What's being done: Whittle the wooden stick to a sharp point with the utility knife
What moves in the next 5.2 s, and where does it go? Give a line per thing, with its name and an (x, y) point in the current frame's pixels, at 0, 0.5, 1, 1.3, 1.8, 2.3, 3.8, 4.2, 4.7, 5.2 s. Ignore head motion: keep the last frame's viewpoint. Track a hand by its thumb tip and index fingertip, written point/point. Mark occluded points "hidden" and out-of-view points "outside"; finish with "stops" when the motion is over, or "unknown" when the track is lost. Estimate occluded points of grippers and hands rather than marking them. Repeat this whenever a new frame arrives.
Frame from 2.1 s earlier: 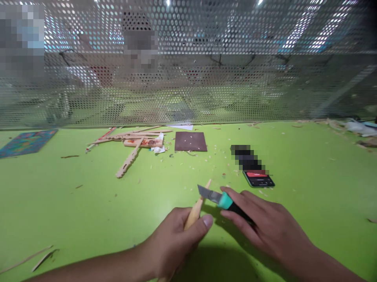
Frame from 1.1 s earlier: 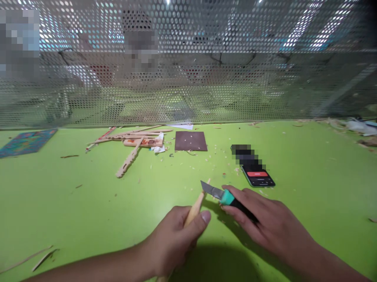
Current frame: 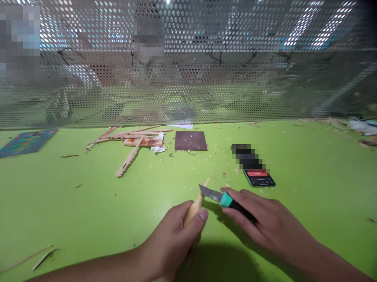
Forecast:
teal and black utility knife: (227, 201) (218, 215) (226, 198) (224, 199) (218, 206) (219, 214) (215, 210) (224, 199) (216, 213) (218, 210)
left hand: (209, 210)/(201, 228) (215, 220)/(208, 228) (213, 214)/(201, 228) (209, 210)/(201, 226) (213, 211)/(205, 226) (212, 213)/(207, 223) (208, 208)/(202, 223) (210, 212)/(203, 227) (215, 216)/(208, 229) (215, 217)/(210, 224)
right hand: (228, 210)/(221, 192) (218, 224)/(210, 212) (227, 211)/(222, 190) (225, 209)/(219, 191) (221, 216)/(216, 196) (221, 220)/(212, 206) (217, 222)/(211, 199) (225, 210)/(220, 191) (218, 225)/(211, 201) (221, 222)/(213, 199)

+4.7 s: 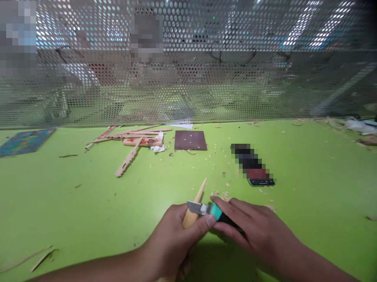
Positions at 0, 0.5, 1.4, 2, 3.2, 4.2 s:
pointed wooden stick: (190, 216) (191, 214) (192, 215) (192, 214) (195, 210) hidden
teal and black utility knife: (216, 212) (218, 209) (219, 208) (220, 207) (223, 206) (216, 215)
left hand: (215, 216)/(207, 228) (215, 217)/(210, 223) (214, 209)/(212, 224) (214, 209)/(209, 226) (202, 205)/(211, 217) unknown
right hand: (218, 224)/(211, 200) (221, 221)/(213, 199) (221, 221)/(213, 198) (221, 217)/(214, 196) (224, 214)/(212, 200) (219, 225)/(211, 207)

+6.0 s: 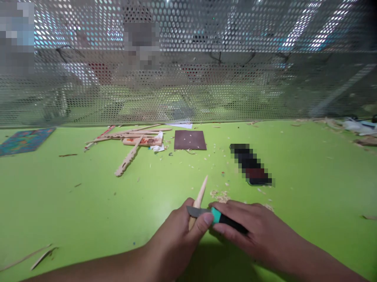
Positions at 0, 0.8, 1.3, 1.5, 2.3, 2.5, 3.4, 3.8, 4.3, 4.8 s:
teal and black utility knife: (217, 215) (217, 214) (224, 196) (219, 205) (224, 194) (221, 201) (224, 192) (225, 194) (217, 217) (214, 213)
left hand: (213, 214)/(211, 221) (215, 219)/(212, 222) (212, 211)/(209, 222) (213, 215)/(210, 221) (208, 209)/(198, 232) (213, 217)/(202, 232) (201, 202)/(203, 223) (209, 211)/(202, 216) (217, 226)/(211, 218) (212, 217)/(209, 227)
right hand: (219, 225)/(210, 213) (217, 223)/(210, 216) (223, 207)/(218, 189) (220, 212)/(212, 202) (224, 205)/(219, 187) (223, 211)/(215, 194) (224, 204)/(222, 184) (226, 203)/(219, 186) (219, 226)/(209, 216) (218, 225)/(209, 201)

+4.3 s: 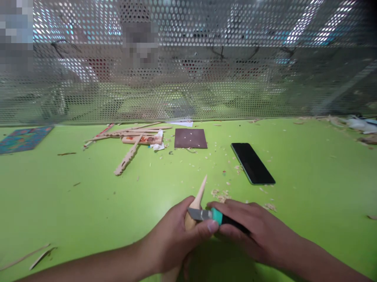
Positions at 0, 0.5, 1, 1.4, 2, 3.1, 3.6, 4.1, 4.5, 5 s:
teal and black utility knife: (218, 217) (215, 213) (219, 207) (215, 212) (224, 193) (223, 195) (216, 210) (226, 192) (227, 193) (227, 198)
left hand: (218, 226)/(211, 218) (213, 217)/(210, 227) (211, 216)/(205, 219) (212, 211)/(204, 218) (210, 208)/(207, 215) (210, 204)/(209, 214) (208, 206)/(209, 219) (197, 199)/(205, 218) (204, 205)/(200, 221) (202, 195)/(191, 224)
right hand: (220, 226)/(210, 216) (219, 225)/(210, 201) (221, 215)/(209, 200) (217, 222)/(209, 202) (225, 204)/(220, 184) (224, 208)/(219, 187) (219, 220)/(209, 201) (228, 202)/(222, 183) (228, 202)/(221, 185) (229, 207)/(220, 188)

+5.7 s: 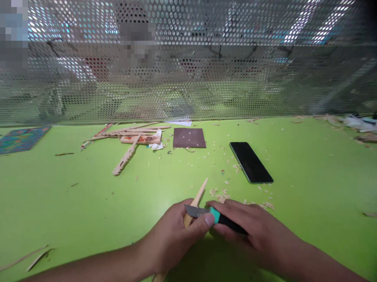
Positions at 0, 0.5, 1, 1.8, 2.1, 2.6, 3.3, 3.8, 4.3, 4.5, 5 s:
teal and black utility knife: (215, 215) (213, 211) (220, 194) (220, 193) (225, 191) (215, 211) (222, 191) (214, 204) (221, 193) (216, 207) (224, 191)
left hand: (218, 215)/(207, 226) (216, 211)/(209, 223) (208, 201)/(197, 222) (209, 203)/(199, 222) (205, 207)/(197, 222) (212, 216)/(201, 219) (210, 209)/(200, 218) (208, 205)/(205, 216) (208, 208)/(200, 220) (209, 209)/(202, 218) (208, 207)/(198, 222)
right hand: (217, 223)/(206, 207) (216, 220)/(208, 202) (220, 207)/(219, 188) (221, 206)/(218, 186) (225, 202)/(222, 186) (216, 221)/(207, 204) (224, 200)/(220, 184) (215, 216)/(210, 195) (222, 202)/(217, 187) (217, 215)/(209, 199) (223, 200)/(220, 182)

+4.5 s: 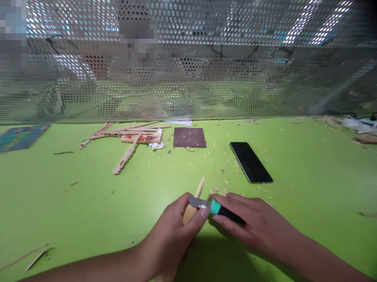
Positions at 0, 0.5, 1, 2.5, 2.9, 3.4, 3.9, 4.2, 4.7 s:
teal and black utility knife: (216, 207) (224, 190) (219, 203) (225, 196) (218, 208) (216, 211) (226, 194) (227, 196) (238, 185)
left hand: (210, 208)/(202, 217) (209, 206)/(198, 222) (212, 213)/(204, 220) (197, 198)/(195, 227) (213, 209)/(213, 222) (220, 208)/(218, 220) (213, 212)/(201, 225) (211, 212)/(198, 224) (209, 213)/(196, 222)
right hand: (218, 214)/(209, 198) (223, 200)/(220, 182) (220, 209)/(210, 196) (226, 205)/(219, 187) (219, 216)/(210, 199) (218, 222)/(211, 203) (226, 202)/(219, 190) (226, 202)/(213, 191) (236, 185)/(223, 187)

